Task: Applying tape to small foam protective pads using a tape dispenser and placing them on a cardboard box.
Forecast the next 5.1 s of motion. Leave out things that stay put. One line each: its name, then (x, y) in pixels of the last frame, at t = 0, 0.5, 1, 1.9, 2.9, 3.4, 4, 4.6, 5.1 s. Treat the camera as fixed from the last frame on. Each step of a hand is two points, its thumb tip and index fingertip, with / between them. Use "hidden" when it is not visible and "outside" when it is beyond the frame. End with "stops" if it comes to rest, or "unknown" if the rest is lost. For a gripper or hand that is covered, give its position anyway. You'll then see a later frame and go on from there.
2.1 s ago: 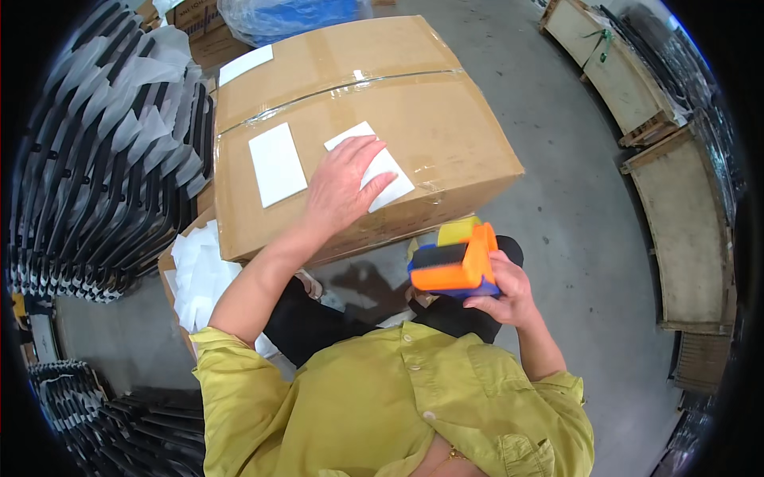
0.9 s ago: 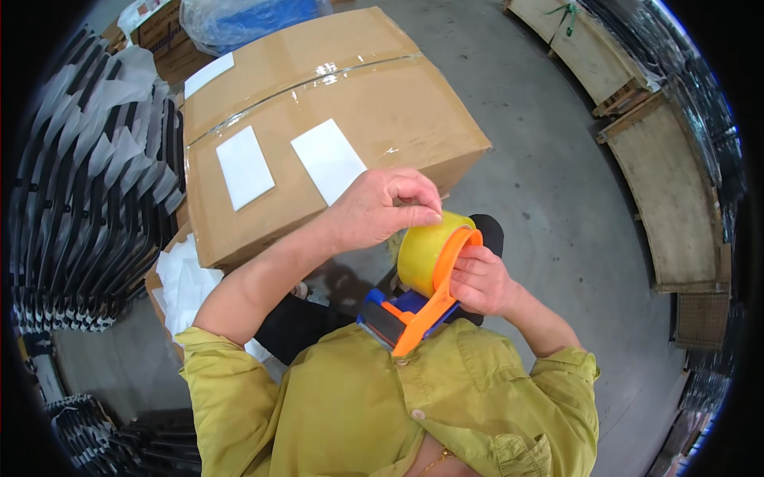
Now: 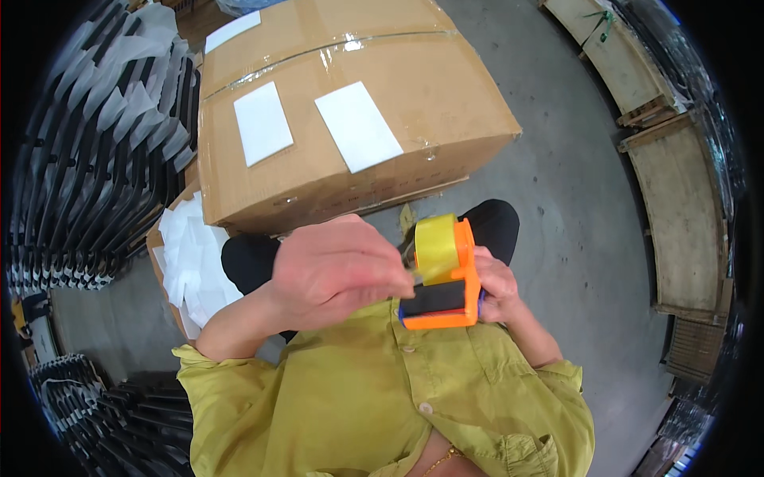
orange and blue tape dispenser: (442, 274) (444, 275) (428, 266) (402, 198) (420, 246) (435, 283) (440, 242) (440, 241) (440, 230)
white rectangular foam pad: (358, 126) (358, 126) (358, 126) (364, 128) (330, 129) (511, 338) (236, 47) (228, 49) (228, 49)
white rectangular foam pad: (263, 123) (263, 123) (263, 123) (263, 123) (263, 123) (263, 123) (263, 123) (263, 123) (286, 123)
left hand: (399, 285)/(395, 280) (404, 350)/(419, 339) (382, 203)/(378, 195) (355, 100)/(349, 90) (352, 149)/(362, 149) (433, 257)/(455, 246) (230, 63)/(220, 51) (269, 88)/(260, 74) (358, 162)/(341, 134)
right hand: (454, 302)/(453, 279) (448, 289)/(451, 272) (450, 302)/(451, 279) (418, 210)/(414, 217) (443, 281)/(441, 273) (458, 244)/(446, 250) (462, 243)/(455, 253) (457, 243)/(452, 253) (464, 273)/(456, 255)

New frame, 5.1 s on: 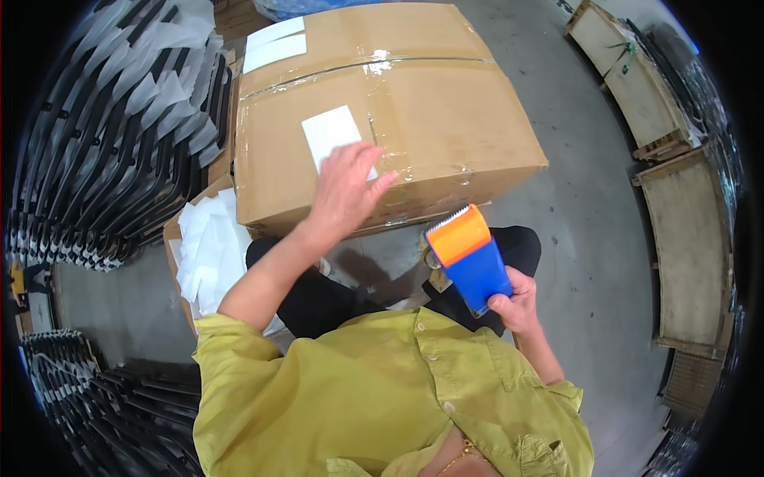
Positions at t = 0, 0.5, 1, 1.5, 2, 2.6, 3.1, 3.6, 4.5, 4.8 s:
orange and blue tape dispenser: (469, 259) (437, 268) (371, 231) (364, 224) (393, 267) (428, 280) (431, 296) (423, 262) (455, 271) (473, 269)
white rectangular foam pad: (335, 141) (339, 158) (337, 148) (319, 157) (345, 189) (335, 175) (318, 168) (519, 400) (280, 74) (260, 82)
left hand: (397, 187)/(383, 157) (409, 209)/(407, 212) (334, 126)/(330, 121) (287, 128)/(279, 115) (351, 208)/(359, 208) (342, 188)/(355, 177) (326, 169)/(337, 164) (471, 328)/(479, 326) (275, 99)/(269, 78) (195, 207)/(190, 199)
right hand: (488, 300)/(482, 283) (452, 316)/(451, 299) (388, 251)/(380, 255) (380, 228)/(371, 240) (420, 284)/(415, 284) (457, 292)/(448, 299) (454, 320)/(459, 317) (450, 261)/(443, 273) (476, 276)/(471, 282) (500, 297)/(476, 291)

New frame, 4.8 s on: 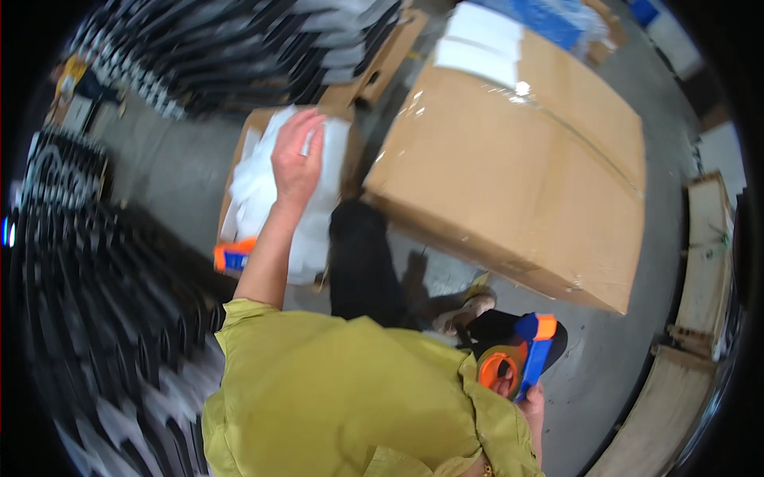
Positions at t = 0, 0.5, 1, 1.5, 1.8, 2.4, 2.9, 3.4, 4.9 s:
orange and blue tape dispenser: (523, 358) (634, 293) (596, 335) (578, 337) (577, 331) (526, 328) (531, 342) (526, 338) (541, 361)
left hand: (322, 130)/(322, 118) (381, 126)/(390, 114) (453, 73)/(460, 72) (441, 66)/(452, 62) (445, 78)/(457, 67) (284, 238)/(273, 218) (281, 200)/(277, 197) (321, 172)/(294, 142) (563, 157)/(535, 109)
right hand: (530, 395)/(510, 375) (622, 341)/(615, 303) (577, 374)/(586, 342) (558, 376)/(571, 335) (557, 374)/(564, 336) (500, 369)/(507, 352) (503, 380)/(509, 364) (502, 375)/(506, 366) (510, 393)/(515, 380)

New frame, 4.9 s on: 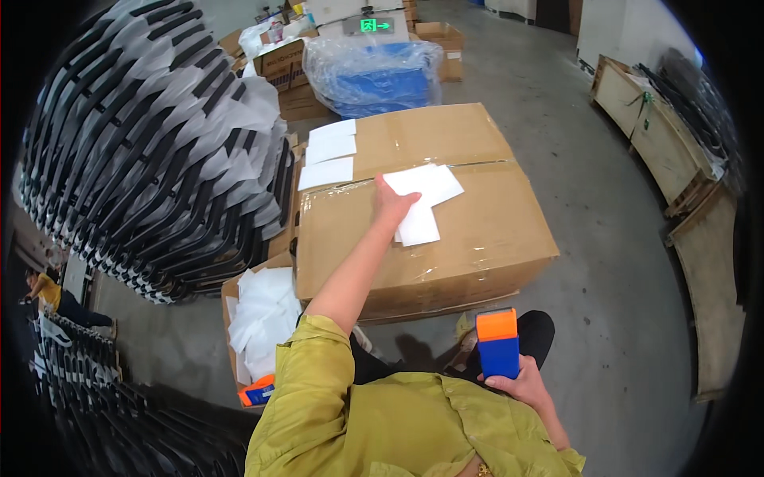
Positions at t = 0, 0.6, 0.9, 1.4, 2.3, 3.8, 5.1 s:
orange and blue tape dispenser: (498, 343) (516, 322) (510, 338) (467, 360) (439, 321) (455, 333) (472, 353)
white rectangular foam pad: (406, 209) (432, 210) (423, 233) (393, 256) (398, 264) (493, 452) (323, 199)
left hand: (421, 193)/(387, 175) (440, 197)/(421, 173) (397, 211)/(398, 197) (436, 295)/(433, 282) (389, 241)/(385, 238) (462, 388)/(454, 391) (438, 196)/(435, 180)
right hand: (485, 383)/(487, 371) (505, 354)/(503, 346) (497, 375)/(504, 358) (466, 398)/(473, 380) (451, 334)/(454, 338) (468, 333)/(464, 344) (480, 357)/(477, 365)

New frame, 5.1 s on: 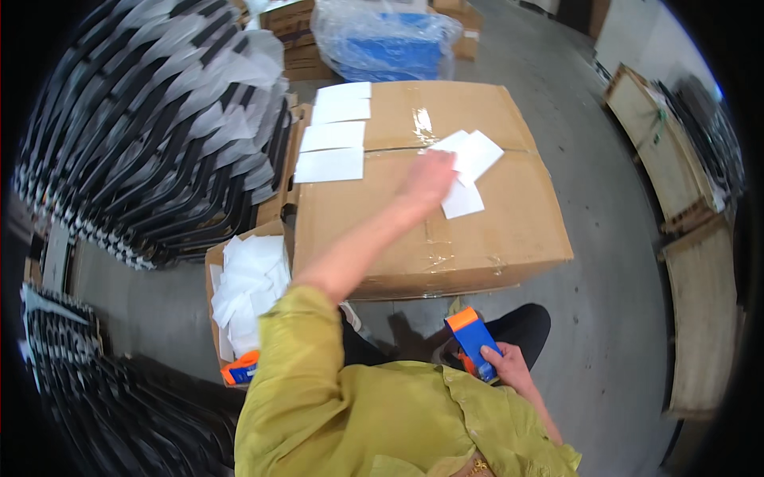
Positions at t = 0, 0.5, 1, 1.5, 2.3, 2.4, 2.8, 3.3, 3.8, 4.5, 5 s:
orange and blue tape dispenser: (474, 343) (474, 343) (481, 343) (458, 342) (424, 333) (420, 328) (430, 326) (437, 340) (455, 363) (466, 344) (465, 346)
white rectangular foam pad: (449, 147) (439, 150) (404, 201) (389, 248) (393, 251) (392, 250) (390, 259) (395, 252) (492, 362) (335, 199) (334, 197)
left hand: (456, 176)/(453, 158) (461, 170)/(461, 162) (398, 219)/(392, 200) (427, 292)/(425, 281) (390, 217)/(386, 212) (388, 218)/(384, 214) (340, 266)/(351, 274) (409, 270)/(412, 267) (452, 340)/(461, 331) (314, 212)/(312, 191) (337, 213)/(310, 187)
right hand: (483, 349)/(477, 356) (485, 355)/(478, 359) (493, 364)/(489, 363) (473, 370)/(471, 366) (438, 351)/(429, 353) (434, 342)/(424, 348) (445, 339)/(434, 339) (452, 366)/(449, 366) (485, 338)/(468, 331) (482, 341)/(472, 350) (480, 345)/(470, 353)

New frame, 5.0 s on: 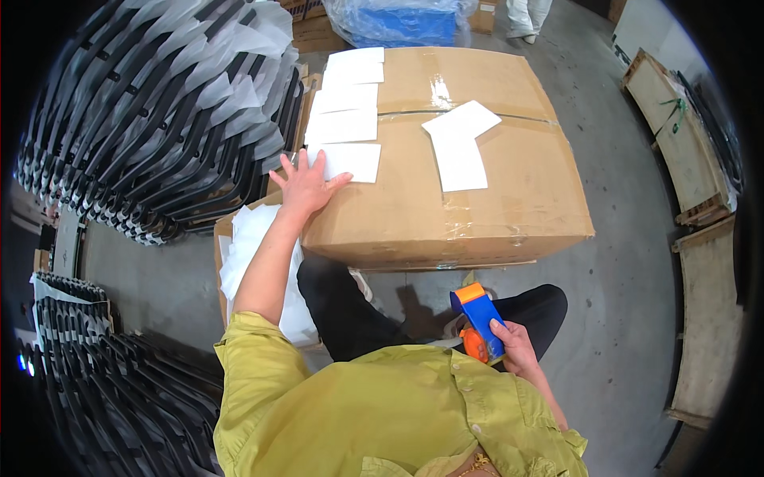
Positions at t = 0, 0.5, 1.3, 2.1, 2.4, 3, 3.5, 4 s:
orange and blue tape dispenser: (479, 322) (485, 324) (495, 329) (491, 327) (496, 331) (458, 320) (461, 297) (460, 293)
white rectangular foam pad: (462, 123) (462, 123) (464, 119) (445, 215) (424, 224) (418, 218) (423, 220) (419, 224)
left hand: (348, 179)/(320, 153) (340, 169)/(300, 153) (459, 144)/(445, 128) (407, 195)/(428, 194) (392, 205)/(423, 198) (437, 265)/(436, 265) (419, 190)/(411, 184) (357, 227)/(367, 241)
right hand: (494, 322)/(483, 330) (501, 324)/(489, 331) (506, 334)/(496, 342) (503, 340)/(496, 346) (509, 354)/(507, 354) (474, 355)/(473, 349) (476, 312)/(467, 319) (475, 302)/(466, 311)

